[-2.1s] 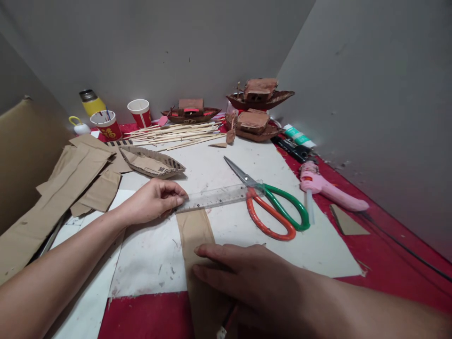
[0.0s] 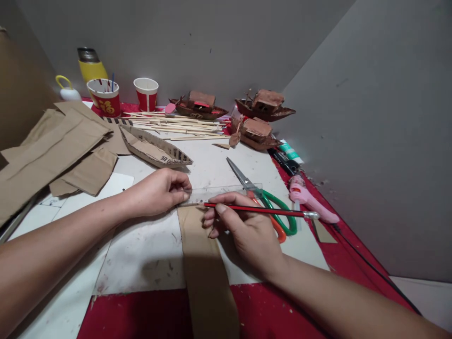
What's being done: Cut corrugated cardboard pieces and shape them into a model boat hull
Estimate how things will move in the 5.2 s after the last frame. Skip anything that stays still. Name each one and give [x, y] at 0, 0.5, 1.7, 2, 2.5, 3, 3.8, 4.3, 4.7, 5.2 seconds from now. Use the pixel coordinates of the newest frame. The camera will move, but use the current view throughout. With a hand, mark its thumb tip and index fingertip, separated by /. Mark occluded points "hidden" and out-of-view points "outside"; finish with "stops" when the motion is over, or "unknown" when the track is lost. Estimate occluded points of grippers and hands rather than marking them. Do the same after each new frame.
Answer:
clear plastic ruler: [220, 192] [220, 193] [218, 193] [217, 192] [217, 192] [218, 193] [238, 221] [250, 275] [254, 233] [242, 211]
red and black pencil: [256, 210] [250, 214] [246, 215] [247, 214] [249, 215] [248, 217] [360, 282] [340, 321] [338, 231] [394, 323]
left hand: [189, 197]/[188, 201] [189, 196]/[189, 201] [188, 197]/[187, 201] [188, 197]/[188, 201] [188, 197]/[188, 201] [189, 198]/[188, 201] [208, 195]/[208, 197] [211, 253]/[198, 243] [192, 245]/[183, 246] [196, 216]/[190, 219]
right hand: [214, 202]/[214, 205] [207, 204]/[211, 211] [205, 206]/[205, 215] [204, 206]/[206, 216] [204, 208]/[207, 217] [204, 208]/[207, 217] [286, 242]/[275, 208] [283, 285]/[264, 263] [310, 217]/[302, 188] [307, 267]/[270, 234]

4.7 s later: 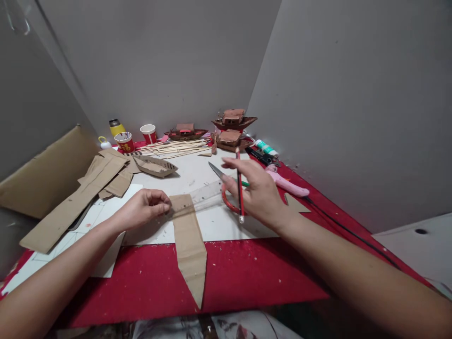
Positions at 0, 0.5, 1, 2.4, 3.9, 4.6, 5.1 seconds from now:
clear plastic ruler: [203, 196] [207, 191] [203, 196] [200, 195] [199, 195] [192, 190] [229, 196]
red and black pencil: [239, 185] [248, 214] [241, 215] [214, 206] [214, 205] [223, 207] [265, 225]
left hand: [172, 209]/[169, 212] [177, 197]/[177, 201] [178, 199]/[180, 202] [177, 200]/[178, 205] [177, 200]/[178, 206] [171, 196]/[172, 197] [176, 235]/[183, 216]
right hand: [224, 180]/[218, 166] [219, 202]/[204, 191] [211, 206]/[201, 201] [189, 206]/[188, 211] [188, 206]/[188, 211] [202, 202]/[195, 179] [233, 208]/[230, 190]

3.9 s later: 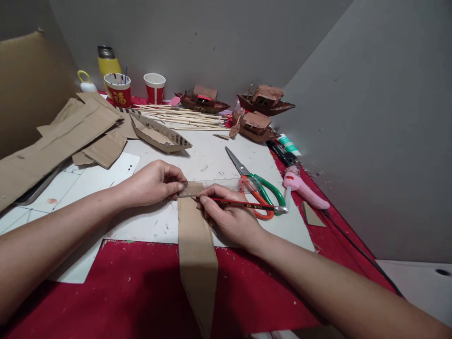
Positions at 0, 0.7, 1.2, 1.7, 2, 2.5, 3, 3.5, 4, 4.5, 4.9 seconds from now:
clear plastic ruler: [218, 186] [225, 182] [266, 198] [217, 201] [208, 216] [206, 222] [206, 220] [202, 217] stops
red and black pencil: [239, 203] [279, 221] [316, 247] [234, 232] [223, 249] [233, 258] [232, 244] stops
pointed cardboard strip: [196, 242] [196, 242] [193, 244] [202, 247] [203, 248] [206, 246] stops
left hand: [187, 188]/[185, 194] [189, 185]/[188, 186] [185, 238]/[193, 211] [195, 263]/[197, 222] [194, 263]/[198, 221] [186, 252]/[195, 208] [185, 256]/[199, 207] [186, 256]/[201, 206] [188, 259]/[198, 208] [190, 256]/[194, 208] [189, 256]/[197, 207]
right hand: [201, 198]/[198, 204] [236, 202]/[237, 166] [271, 216]/[267, 189] [230, 211]/[212, 192] [213, 225]/[199, 210] [217, 236]/[199, 212] [226, 242]/[209, 209] [228, 246]/[203, 218] [220, 246]/[201, 219] [221, 242]/[201, 220] [223, 241]/[203, 220]

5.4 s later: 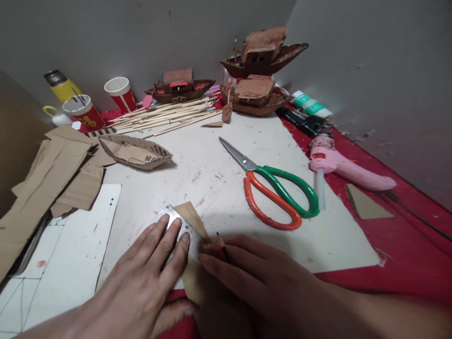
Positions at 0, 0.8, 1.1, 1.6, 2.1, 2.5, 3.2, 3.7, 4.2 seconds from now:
clear plastic ruler: [197, 250] [207, 265] [209, 268] [212, 261] [210, 256] stops
red and black pencil: [239, 293] [338, 334] [258, 214] [261, 212] [259, 219] [241, 202] [228, 195] [232, 188] [231, 188]
left hand: [192, 305]/[191, 239] [189, 301]/[190, 242] [192, 303]/[189, 242] [186, 293]/[190, 240] [186, 293]/[189, 239] [188, 294]/[190, 239] stops
right hand: [237, 288]/[196, 262] [227, 255]/[197, 232] [207, 199]/[192, 204] [209, 195]/[198, 197] [205, 202]/[197, 196] [189, 204]/[183, 207] [184, 197]/[186, 202] [189, 191]/[190, 197] [187, 193]/[189, 199]

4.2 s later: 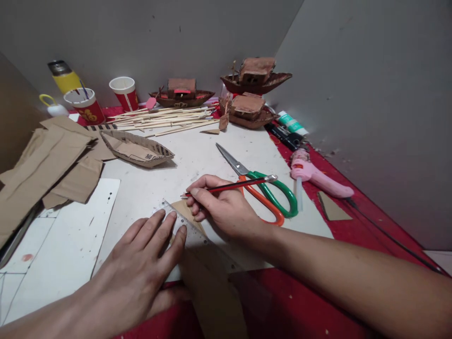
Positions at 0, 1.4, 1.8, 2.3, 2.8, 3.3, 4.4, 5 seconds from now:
clear plastic ruler: [204, 248] [205, 247] [204, 247] [202, 247] [202, 247] [201, 247] [200, 257] [200, 266]
red and black pencil: [229, 186] [232, 186] [219, 195] [215, 200] [221, 200] [230, 210] [254, 279] [296, 337]
left hand: [186, 288]/[185, 232] [186, 285]/[187, 232] [185, 286]/[187, 231] [188, 286]/[187, 231] [188, 285]/[188, 231] [187, 287]/[188, 229] [180, 285]/[181, 245] [130, 244]/[137, 217]
right hand: [189, 189]/[190, 195] [190, 191]/[192, 196] [183, 202]/[181, 208] [180, 204]/[178, 212] [187, 208]/[189, 217] [197, 217]/[202, 228] [229, 268]/[211, 238] [228, 306]/[213, 242]

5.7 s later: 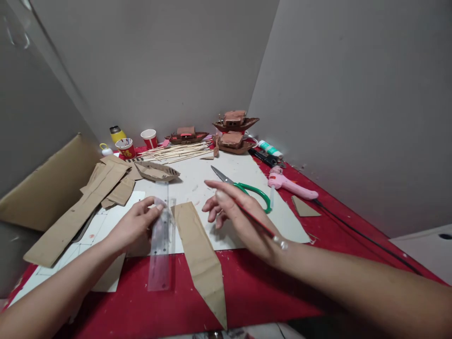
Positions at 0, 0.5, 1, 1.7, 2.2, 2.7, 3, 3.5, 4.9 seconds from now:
clear plastic ruler: [162, 239] [172, 232] [174, 229] [170, 237] [170, 239] [169, 242] stops
red and black pencil: [251, 218] [226, 201] [224, 198] [220, 196] [221, 196] [211, 193] [211, 194] [212, 195] [208, 200]
left hand: [169, 205]/[164, 212] [181, 206]/[175, 215] [183, 208]/[177, 215] [175, 211]/[169, 212] [176, 221]/[181, 206] stops
right hand: [213, 193]/[200, 185] [195, 194]/[191, 195] [194, 199]/[195, 201] [193, 199]/[194, 203] [192, 199]/[194, 204] [185, 199]/[189, 202] [185, 199]/[190, 203] [185, 201]/[189, 203] [185, 203]/[185, 208]

